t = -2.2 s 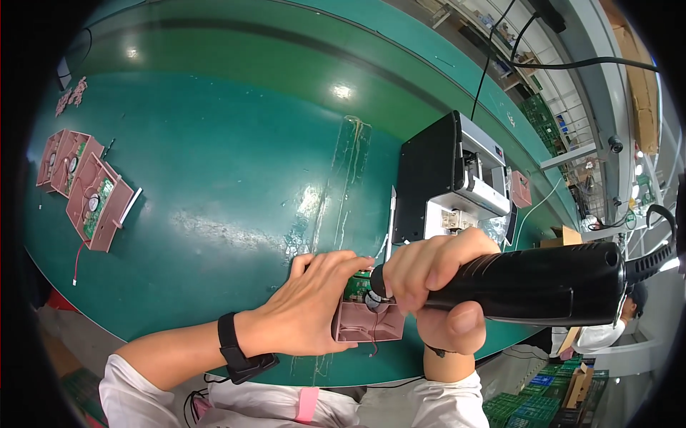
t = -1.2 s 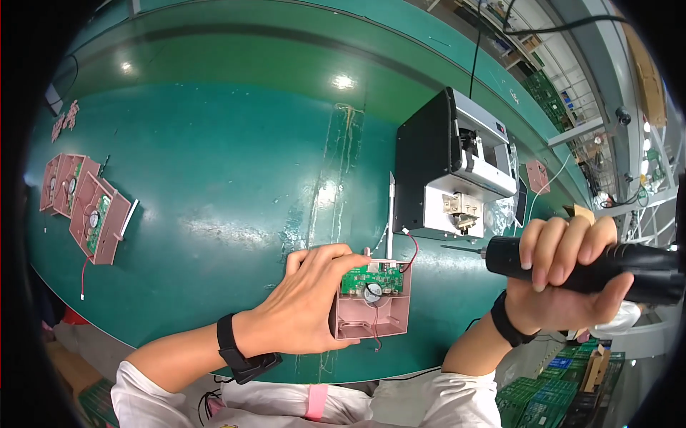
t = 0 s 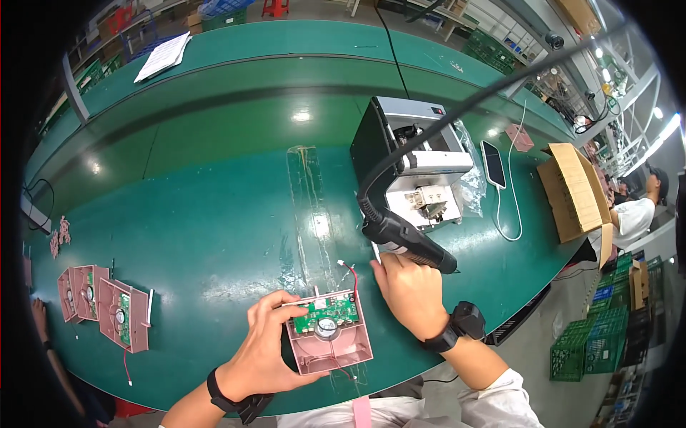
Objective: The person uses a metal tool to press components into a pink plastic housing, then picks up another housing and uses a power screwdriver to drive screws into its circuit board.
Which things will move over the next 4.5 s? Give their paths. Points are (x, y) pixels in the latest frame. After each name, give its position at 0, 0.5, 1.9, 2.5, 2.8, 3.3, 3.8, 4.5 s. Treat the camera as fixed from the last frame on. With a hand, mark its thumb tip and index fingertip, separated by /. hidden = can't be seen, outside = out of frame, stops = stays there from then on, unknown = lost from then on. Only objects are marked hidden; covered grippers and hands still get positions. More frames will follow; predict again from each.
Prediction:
slim metal tool: (376, 253) (398, 302) (310, 322) (308, 317) (307, 320) (317, 320) (314, 318) (337, 315)
pink housing with circuit board: (329, 332) (331, 335) (329, 345) (329, 342) (330, 343) (334, 343) (331, 343) (337, 343)
left hand: (320, 372)/(304, 309) (323, 373)/(313, 334) (331, 375)/(318, 348) (329, 371)/(316, 348) (329, 372)/(315, 350) (331, 373)/(320, 353) (328, 369)/(318, 351) (332, 379)/(322, 347)
right hand: (376, 270)/(387, 267) (403, 296)/(411, 293) (334, 335)/(326, 327) (330, 333)/(328, 323) (330, 334)/(327, 325) (334, 330)/(331, 326) (336, 329)/(335, 325) (339, 332)/(341, 326)

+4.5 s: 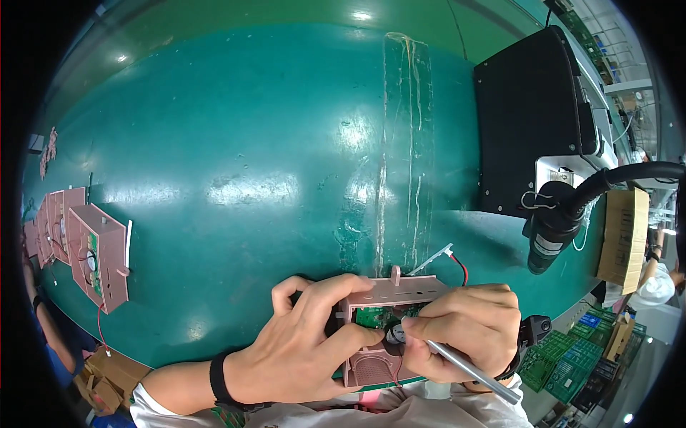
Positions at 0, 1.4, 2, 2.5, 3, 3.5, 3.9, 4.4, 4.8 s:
slim metal tool: (465, 366) (481, 360) (473, 366) (457, 369) (453, 371) (443, 381) (444, 368) (468, 361) (463, 359)

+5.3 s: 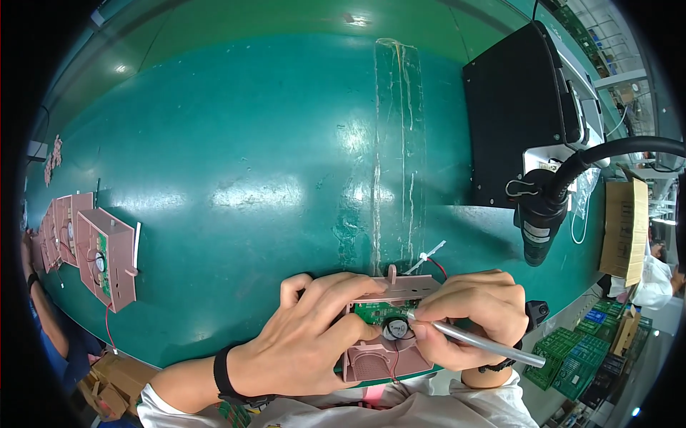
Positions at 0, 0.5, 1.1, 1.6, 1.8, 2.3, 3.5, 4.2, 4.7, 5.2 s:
slim metal tool: (477, 340) (485, 346) (486, 348) (471, 355) (472, 355) (460, 351) (467, 353) (485, 344) (510, 333) (427, 266)
pink housing with circuit board: (389, 326) (390, 327) (391, 327) (387, 326) (386, 327) (388, 324) (388, 325) (389, 328) (389, 337) outside
left hand: (369, 366)/(368, 334) (364, 366)/(369, 335) (371, 366)/(365, 338) (370, 368)/(369, 336) (370, 366)/(364, 338) (368, 367)/(368, 336) (369, 372)/(373, 337) (366, 368)/(366, 340) (371, 356)/(368, 320) (125, 222)/(117, 170)
right hand: (412, 318)/(422, 313) (410, 329)/(418, 315) (412, 331)/(427, 319) (405, 328)/(414, 319) (405, 334)/(412, 325) (397, 328)/(414, 321) (402, 320)/(422, 321) (416, 333)/(445, 319) (464, 307)/(483, 297) (418, 254)/(419, 227)

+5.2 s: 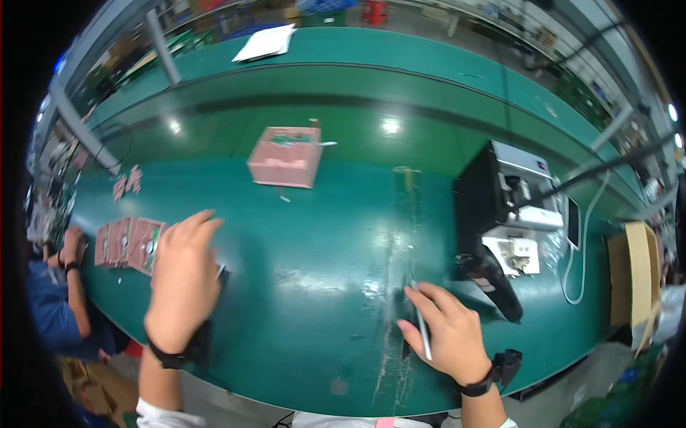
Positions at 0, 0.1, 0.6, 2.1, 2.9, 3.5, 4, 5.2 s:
black power screwdriver: (491, 282) (491, 282) (491, 282) (610, 248) (553, 308) (555, 302) (616, 256) (474, 360)
slim metal tool: (421, 324) (427, 306) (438, 269) (449, 274) stops
pink housing with circuit board: (161, 267) (161, 267) (194, 280) (407, 337) (406, 342) stops
left hand: (212, 258)/(216, 223) (180, 258)/(188, 233) (190, 254)/(188, 251) (380, 307)/(395, 301) (402, 319)/(414, 309) (402, 328)/(408, 304) (382, 377)/(401, 307) (390, 378)/(407, 303)
right hand: (415, 316)/(414, 295) (422, 305)/(420, 283) (428, 311)/(424, 291) (619, 247)/(589, 245) (533, 342)/(511, 305) (513, 330)/(495, 300) (626, 246)/(595, 243) (421, 411)/(430, 341)

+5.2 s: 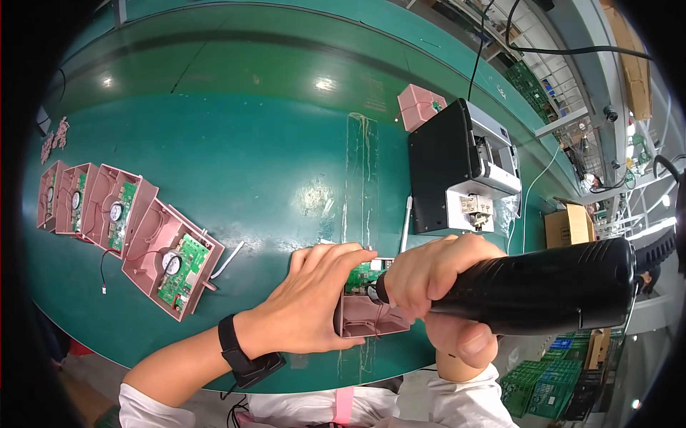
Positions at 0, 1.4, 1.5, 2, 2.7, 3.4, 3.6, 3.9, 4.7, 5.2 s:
black power screwdriver: (514, 289) (570, 257) (550, 265) (517, 260) (567, 257) (601, 239) (590, 220) (571, 197) (572, 195) (580, 275)
pink housing with circuit board: (372, 300) (384, 296) (378, 296) (375, 299) (382, 295) (402, 294) (395, 252) (414, 93) stops
pink housing with circuit board: (173, 260) (173, 260) (173, 260) (173, 260) (173, 260) (173, 260) (173, 260) (173, 260) (285, 259) (368, 309)
left hand: (357, 338)/(374, 253) (353, 337)/(367, 257) (353, 337)/(367, 254) (358, 336)/(365, 247) (356, 337)/(369, 252) (348, 336)/(369, 257) (331, 294)/(345, 207) (206, 191)/(229, 145) (235, 262)/(242, 213) (353, 288)/(340, 279)
right hand: (476, 354)/(439, 285) (596, 270)/(546, 246) (565, 304)/(498, 258) (442, 322)/(417, 256) (598, 286)/(545, 252) (626, 260)/(592, 226) (595, 230)/(561, 209) (571, 196)/(542, 193) (569, 198)/(538, 198) (594, 322)/(554, 276)

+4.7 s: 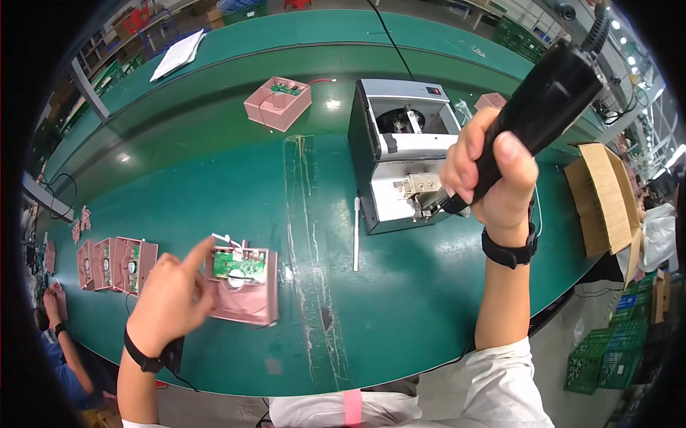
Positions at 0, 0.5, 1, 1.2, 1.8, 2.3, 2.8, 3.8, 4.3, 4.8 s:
black power screwdriver: (520, 128) (474, 277) (368, 247) (356, 252) (421, 232) (531, 146) (477, 256) (421, 249) (397, 240) (402, 239)
pink housing with circuit board: (241, 284) (310, 321) (319, 322) (315, 324) (316, 319) (344, 290) (344, 294) (328, 305) (318, 312) (338, 301)
left hand: (206, 291)/(207, 253) (298, 302)/(285, 296) (313, 297)/(316, 284) (306, 297)/(304, 295) (315, 360)/(283, 284) (339, 333)/(323, 256) (345, 335)/(327, 260) (340, 332)/(321, 258) (346, 340)/(332, 261) (346, 337)/(325, 261)
right hand: (504, 134)/(477, 153) (503, 384)/(435, 279) (312, 325)/(331, 260) (301, 325)/(323, 262) (405, 286)/(400, 233) (532, 146)/(491, 151) (528, 349)/(445, 263) (310, 311)/(318, 282) (289, 316)/(287, 264) (303, 322)/(323, 268)

